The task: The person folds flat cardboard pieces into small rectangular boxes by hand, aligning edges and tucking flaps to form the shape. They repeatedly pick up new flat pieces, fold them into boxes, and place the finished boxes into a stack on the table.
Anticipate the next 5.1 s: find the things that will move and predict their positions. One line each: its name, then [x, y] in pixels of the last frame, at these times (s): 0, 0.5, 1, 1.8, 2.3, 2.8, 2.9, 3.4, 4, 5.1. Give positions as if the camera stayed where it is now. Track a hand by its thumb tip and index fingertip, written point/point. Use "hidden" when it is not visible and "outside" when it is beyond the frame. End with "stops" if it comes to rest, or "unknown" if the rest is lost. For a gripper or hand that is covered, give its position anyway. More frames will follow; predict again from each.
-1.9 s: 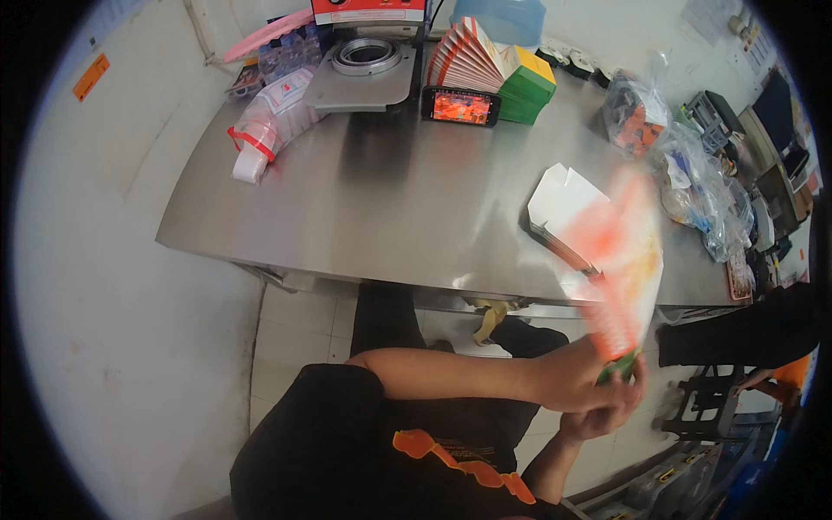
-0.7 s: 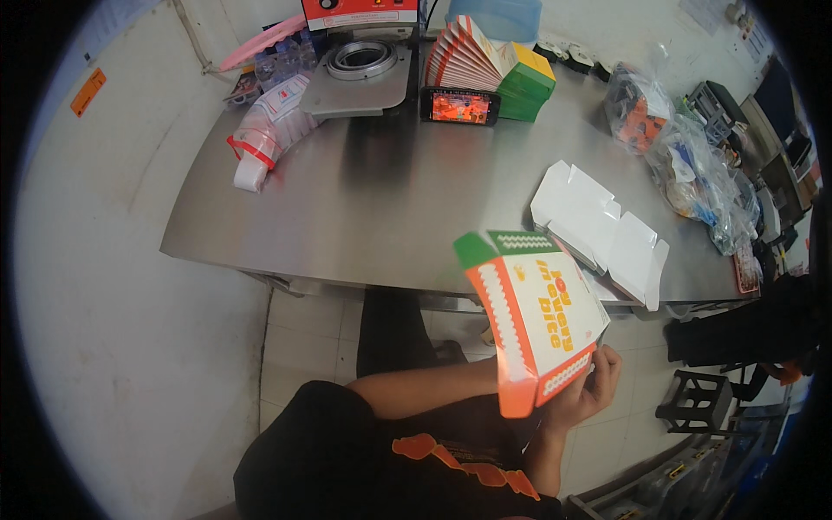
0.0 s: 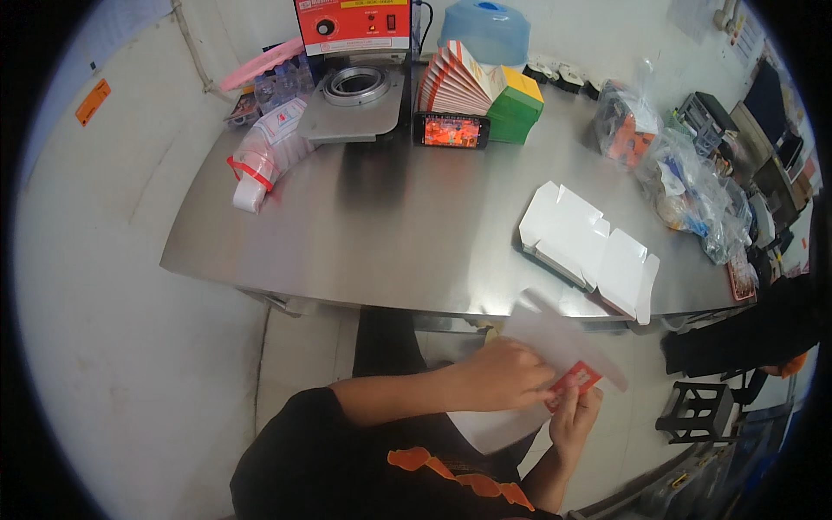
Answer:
printed cardboard food box: [546, 364] [516, 405] [519, 352] [526, 340] [550, 372] [545, 366] [540, 378] [540, 371] [530, 371] [551, 349]
left hand: [549, 389]/[548, 375] [528, 353]/[549, 349] [544, 339]/[539, 329] [568, 381]/[571, 362] [544, 347]/[551, 308] [534, 359]/[525, 355] [535, 368]/[525, 363] [530, 364]/[524, 363] [528, 371]/[523, 367] [527, 367]/[518, 291]
right hand: [562, 381]/[554, 386] [583, 373]/[579, 371] [568, 383]/[568, 370] [547, 374]/[565, 352] [538, 395]/[536, 383] [561, 370]/[568, 364] [546, 375]/[553, 372] [539, 374]/[542, 373] [531, 374]/[536, 365] [560, 398]/[574, 374]

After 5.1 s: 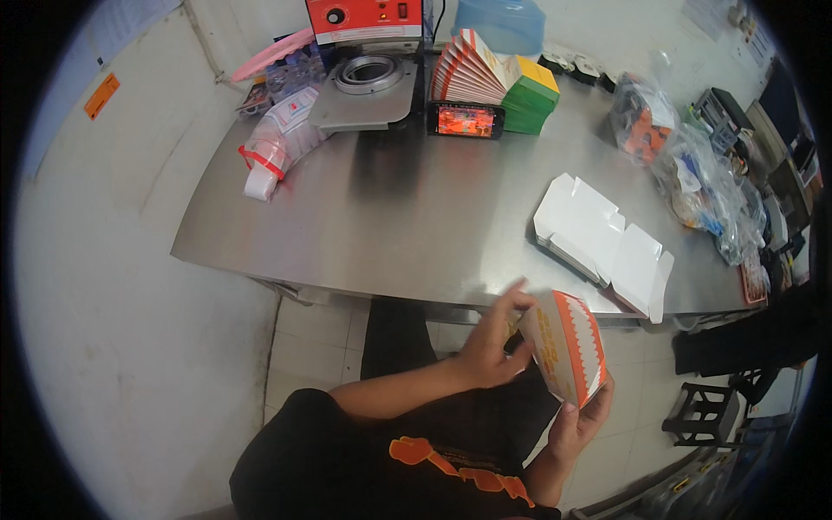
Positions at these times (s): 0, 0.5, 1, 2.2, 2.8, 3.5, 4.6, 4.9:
printed cardboard food box: [562, 346] [550, 303] [576, 300] [579, 317] [551, 311] [544, 347] [606, 368] [611, 332]
left hand: [537, 363]/[530, 285] [542, 348]/[520, 273] [561, 359]/[555, 279] [558, 372]/[559, 278] [584, 392]/[599, 376] [574, 369]/[581, 354] [535, 303]/[560, 304] [569, 368]/[589, 294]
right hand: [569, 396]/[584, 373] [533, 383]/[550, 364] [557, 367]/[566, 369] [560, 378]/[576, 364] [610, 386]/[624, 382] [589, 371]/[587, 356] [611, 396]/[604, 349] [615, 371]/[620, 341]

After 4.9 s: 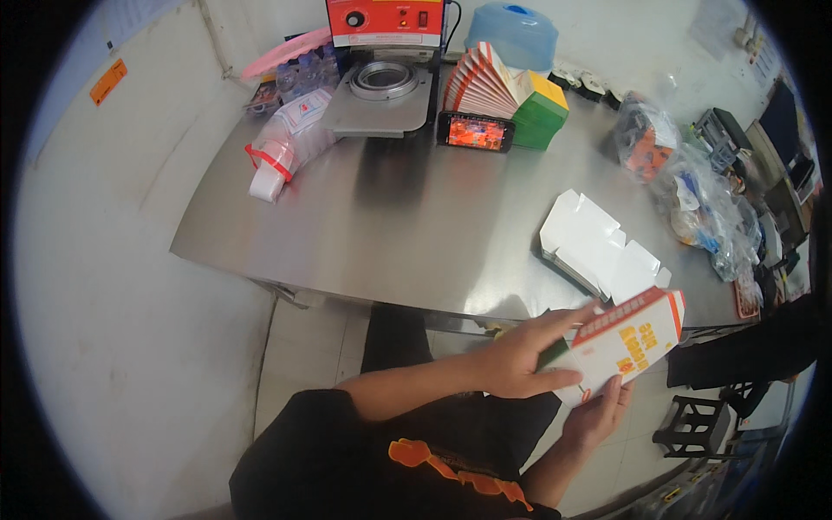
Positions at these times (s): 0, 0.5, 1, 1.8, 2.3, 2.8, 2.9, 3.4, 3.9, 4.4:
printed cardboard food box: [614, 344] [611, 284] [556, 60] [518, 82] [503, 93] [523, 79] stops
printed cardboard food box: [605, 253] [605, 253] [605, 253] [605, 253] [605, 253] [605, 253] [605, 253] [602, 227] [591, 239] [597, 248]
left hand: [574, 378]/[594, 308] [618, 253]/[607, 246] [532, 34]/[512, 17] [496, 65]/[482, 48] [478, 96]/[467, 82] [571, 157]/[567, 132] [580, 194]/[578, 164] [574, 265]/[577, 202] [575, 264]/[575, 197] [617, 266]/[613, 228]
right hand: [615, 382]/[619, 353] [628, 288]/[623, 257] [565, 73]/[617, 59] [522, 81]/[549, 86] [515, 81]/[545, 81] [575, 281]/[576, 265] [577, 279]/[578, 267] [609, 245]/[609, 242] [594, 245]/[594, 251] [635, 284]/[638, 277]

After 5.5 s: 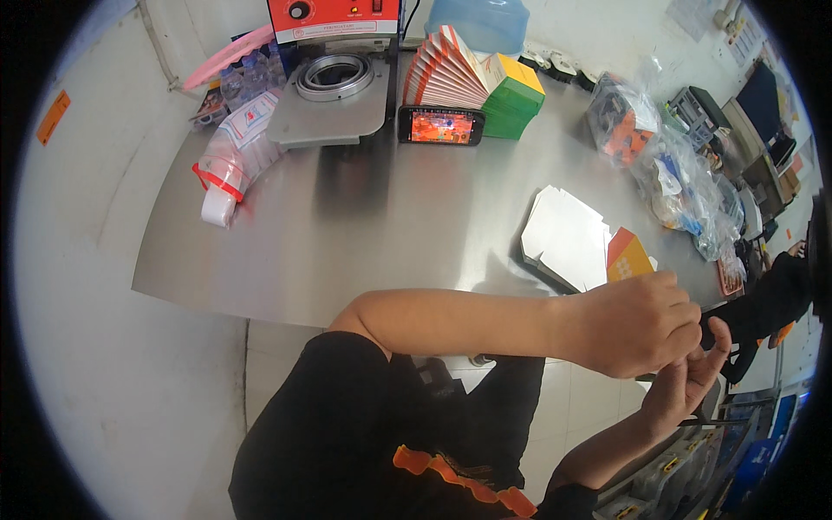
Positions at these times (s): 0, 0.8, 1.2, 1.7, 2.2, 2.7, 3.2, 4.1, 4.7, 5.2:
printed cardboard food box: [630, 270] [653, 218] [636, 263] [637, 245] [647, 317] [609, 389] [648, 270] [614, 266] stops
left hand: [669, 360]/[671, 338] [682, 279]/[668, 271] [662, 331]/[667, 312] [669, 329]/[676, 309] [659, 355]/[667, 332] [654, 335]/[666, 324] [690, 333]/[685, 317] [689, 318]/[678, 312] stops
right hand: [686, 348]/[703, 326] [672, 328]/[679, 314] [678, 316]/[682, 299] [637, 308]/[677, 292] [668, 338]/[668, 326] [707, 357]/[703, 343] [690, 353]/[700, 342] [685, 330]/[694, 323] [684, 331]/[686, 321] [682, 329]/[688, 317]

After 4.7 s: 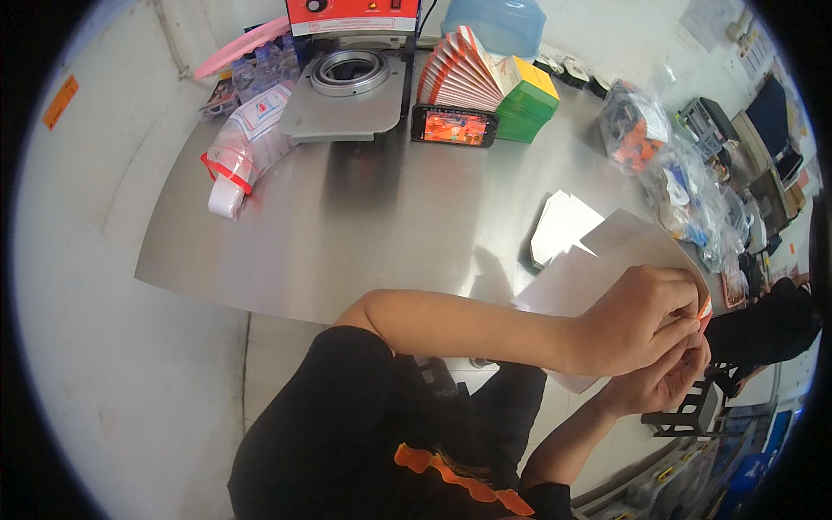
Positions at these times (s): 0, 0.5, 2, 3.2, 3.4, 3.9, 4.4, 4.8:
printed cardboard food box: [618, 273] [618, 275] [673, 339] [660, 310] [696, 329] [730, 273] [710, 259] [696, 272]
left hand: [692, 326]/[680, 321] [692, 326]/[683, 319] [687, 327]/[702, 292] [668, 365]/[697, 325] [651, 378]/[727, 271] [674, 344]/[710, 200] [681, 333]/[710, 218] [671, 333]/[695, 238]
right hand: [687, 341]/[690, 331] [686, 339]/[693, 327] [662, 347]/[671, 322] [670, 352]/[689, 327] [710, 381]/[718, 342] [686, 385]/[706, 348] [672, 352]/[686, 340] [670, 348]/[677, 344]

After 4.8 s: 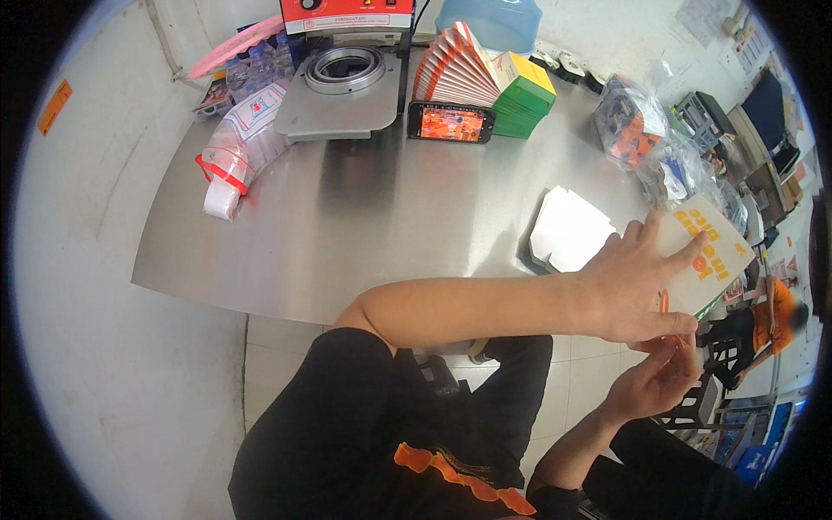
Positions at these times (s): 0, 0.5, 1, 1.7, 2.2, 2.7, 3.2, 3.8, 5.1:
printed cardboard food box: [695, 266] [699, 262] [700, 275] [709, 261] [631, 265] [624, 254] [637, 280] [635, 282] [712, 314]
left hand: [671, 326]/[694, 232] [677, 323]/[694, 224] [682, 311]/[683, 214] [697, 320]/[691, 195] [686, 328]/[687, 315] [693, 319]/[697, 309] [688, 339]/[695, 327] [689, 342]/[689, 335] [690, 323]/[713, 279]
right hand: [671, 341]/[677, 338] [670, 341]/[671, 340] [673, 351]/[674, 351] [707, 376]/[708, 355] [701, 354]/[713, 350] [676, 328]/[700, 313] [690, 342]/[697, 322] [692, 350]/[701, 333] [692, 347]/[704, 327]

